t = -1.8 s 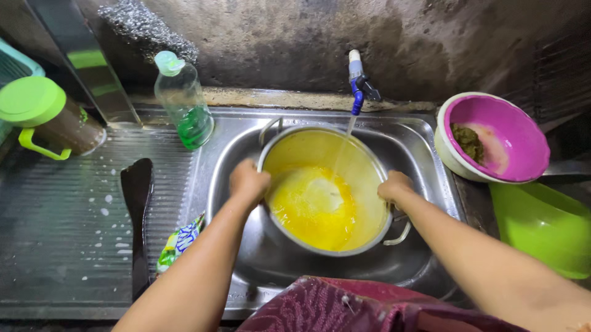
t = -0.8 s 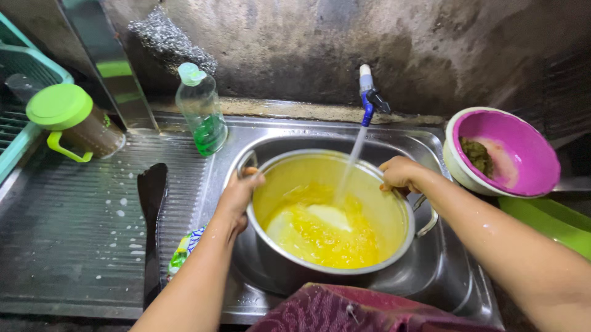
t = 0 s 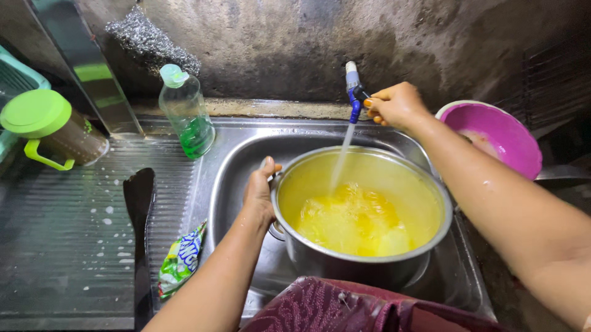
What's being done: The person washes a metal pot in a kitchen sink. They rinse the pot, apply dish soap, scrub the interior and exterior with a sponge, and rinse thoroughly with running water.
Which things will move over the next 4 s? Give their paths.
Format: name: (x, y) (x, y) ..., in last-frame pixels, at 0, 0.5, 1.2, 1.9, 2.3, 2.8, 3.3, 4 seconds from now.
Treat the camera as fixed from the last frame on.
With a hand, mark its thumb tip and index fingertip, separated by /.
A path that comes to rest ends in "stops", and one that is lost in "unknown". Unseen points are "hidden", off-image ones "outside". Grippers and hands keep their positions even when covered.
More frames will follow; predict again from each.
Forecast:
metal pot with two handles: (360, 210) (297, 215) (270, 209) (295, 190) (269, 205) (315, 220) (336, 217) (336, 217)
green dish soap pouch: (183, 259) (183, 259) (183, 259) (183, 259) (183, 259) (183, 259) (212, 230) (306, 203)
black tap handle: (366, 96) (387, 90) stops
left hand: (269, 159)/(280, 167) (257, 126)/(259, 130) (281, 112)/(266, 107) (422, 247)/(435, 220) (348, 135)/(342, 121) (249, 206)/(244, 203) (214, 252)/(197, 228) (319, 174)/(328, 176)
right hand: (366, 101)/(367, 103) (309, 201)/(302, 188) (355, 169)/(364, 157) (317, 195)/(320, 187) (347, 191)/(347, 182) (390, 187)/(389, 178) (383, 195)/(386, 182) (316, 165)/(305, 156)

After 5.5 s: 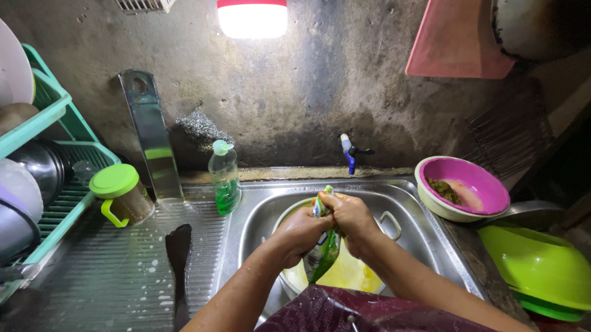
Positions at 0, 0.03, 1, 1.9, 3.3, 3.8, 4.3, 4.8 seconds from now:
metal pot with two handles: (334, 258) (334, 258) (334, 258) (318, 242) (311, 247) stops
green dish soap pouch: (322, 240) (322, 240) (200, 262) stops
olive-green scrubbing sponge: (443, 191) (443, 191) (443, 191) (392, 172) (319, 278) (314, 283) stops
left hand: (335, 218)/(339, 223) (336, 219)/(339, 225) (264, 244)/(248, 230) (278, 236)/(271, 222) (259, 251)/(257, 241) stops
right hand: (324, 195)/(317, 201) (325, 194)/(319, 201) (381, 208)/(379, 208) (404, 175)/(407, 169) (312, 280)/(310, 284) (313, 294)/(310, 292) (308, 297)/(306, 292) (310, 293)/(308, 288)

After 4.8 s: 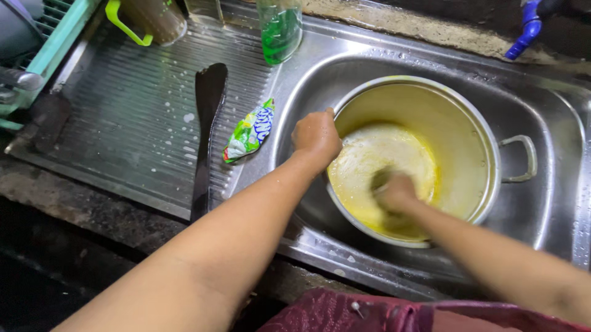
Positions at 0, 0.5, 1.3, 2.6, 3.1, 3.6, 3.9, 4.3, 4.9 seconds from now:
metal pot with two handles: (413, 161) (412, 161) (426, 160) (414, 167) (419, 167) (416, 167) (421, 160) (419, 164) (418, 167)
olive-green scrubbing sponge: (382, 183) (373, 184) (353, 144) (402, 216) (346, 189) (400, 222) (384, 214) (367, 132) (426, 91)
left hand: (330, 135)/(331, 120) (328, 132)/(332, 120) (338, 134)/(339, 119) (331, 143)/(331, 126) (333, 142)/(334, 124) (335, 142)/(335, 126) (337, 138)/(335, 125) (339, 139)/(332, 132) (338, 139)/(336, 130)
right hand: (378, 189)/(376, 181) (371, 191)/(371, 180) (350, 145)/(354, 145) (405, 213)/(404, 208) (344, 190)/(342, 190) (402, 223)/(408, 219) (369, 210)/(385, 217) (378, 133)/(370, 109) (442, 64)/(438, 72)

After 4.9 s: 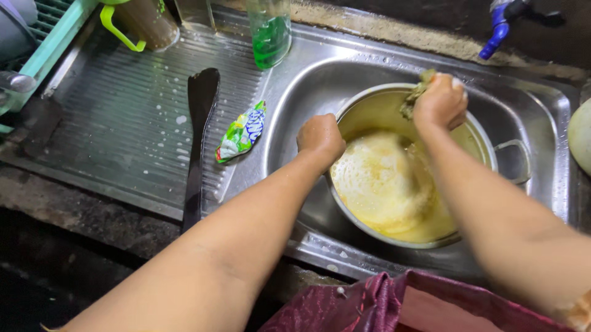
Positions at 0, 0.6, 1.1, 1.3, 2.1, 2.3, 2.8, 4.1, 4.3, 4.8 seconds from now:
metal pot with two handles: (412, 166) (414, 168) (415, 168) (414, 167) (412, 156) (411, 157) (410, 162) (400, 168) stops
olive-green scrubbing sponge: (418, 95) (413, 99) (347, 105) (380, 100) (347, 106) (363, 94) (431, 101) (380, 93) (351, 103) (363, 100)
left hand: (334, 140)/(333, 131) (337, 141)/(335, 130) (337, 141)/(336, 134) (339, 144)/(334, 133) (332, 143)/(323, 123) (334, 149)/(324, 129) (333, 150)/(324, 132) (315, 139)/(313, 131) stops
right hand: (433, 69)/(429, 77) (436, 80)/(431, 84) (337, 106)/(345, 94) (386, 85)/(387, 80) (358, 109)/(344, 90) (367, 99)/(361, 75) (439, 102)/(443, 78) (380, 87)/(377, 92) (356, 95)/(351, 87) (361, 81)/(366, 79)

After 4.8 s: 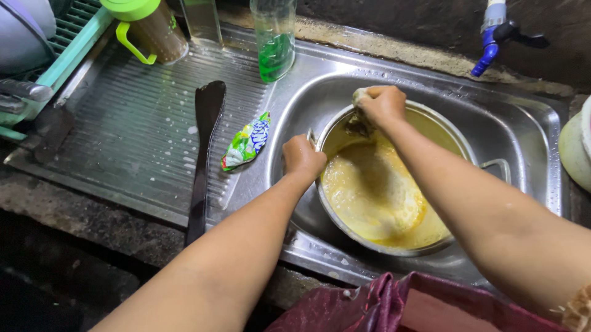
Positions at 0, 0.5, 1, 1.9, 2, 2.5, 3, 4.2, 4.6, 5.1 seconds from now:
metal pot with two handles: (396, 176) (397, 177) (393, 177) (392, 178) (397, 179) (404, 181) (402, 176) (384, 172) (387, 168) (381, 169)
olive-green scrubbing sponge: (361, 114) (362, 113) (380, 111) (392, 117) (363, 110) (358, 121) (424, 126) (347, 217) (329, 142) (316, 154)
left hand: (315, 153)/(313, 146) (316, 153)/(313, 147) (315, 153)/(313, 146) (314, 156)/(312, 148) (315, 155)/(313, 150) (316, 158)/(314, 154) (329, 165)/(317, 171) (313, 144)/(307, 127) (307, 142)/(312, 136) (303, 144)/(308, 135)
right hand: (359, 97)/(364, 94) (364, 93)/(369, 94) (376, 92)/(381, 93) (389, 92)/(393, 90) (359, 102)/(361, 103) (354, 103)/(359, 101) (427, 111)/(427, 102) (345, 218)/(358, 212) (335, 128)/(331, 122) (314, 145)/(313, 142)

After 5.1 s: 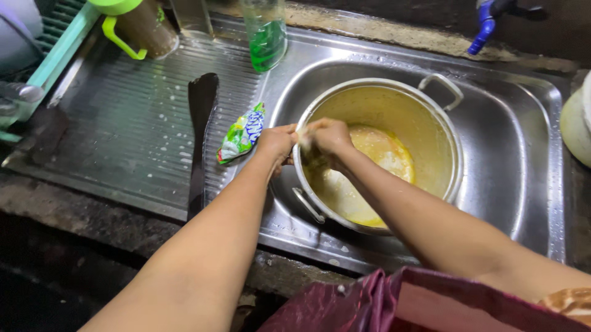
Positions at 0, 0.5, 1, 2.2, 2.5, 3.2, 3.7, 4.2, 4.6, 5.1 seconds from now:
metal pot with two handles: (378, 156) (373, 159) (370, 161) (385, 159) (382, 158) (372, 159) (376, 160) (364, 153) (366, 153) (378, 151)
olive-green scrubbing sponge: (311, 145) (317, 191) (325, 201) (321, 139) (321, 143) (311, 148) (320, 132) (322, 125) (306, 145) (355, 123)
left hand: (298, 135)/(303, 126) (297, 139)/(298, 140) (293, 147)/(285, 131) (310, 139)/(310, 120) (304, 144)/(305, 117) (301, 140)/(294, 120) (303, 152)/(294, 136) (303, 113)/(285, 79) (291, 118)/(283, 111) (292, 132)/(290, 130)
right hand: (308, 135)/(307, 133) (310, 185)/(308, 185) (331, 217)/(336, 220) (320, 113)/(322, 105) (328, 105)/(326, 102) (309, 114)/(302, 109) (334, 99)/(331, 97) (338, 79)/(343, 59) (302, 103)/(298, 85) (388, 84)/(393, 76)

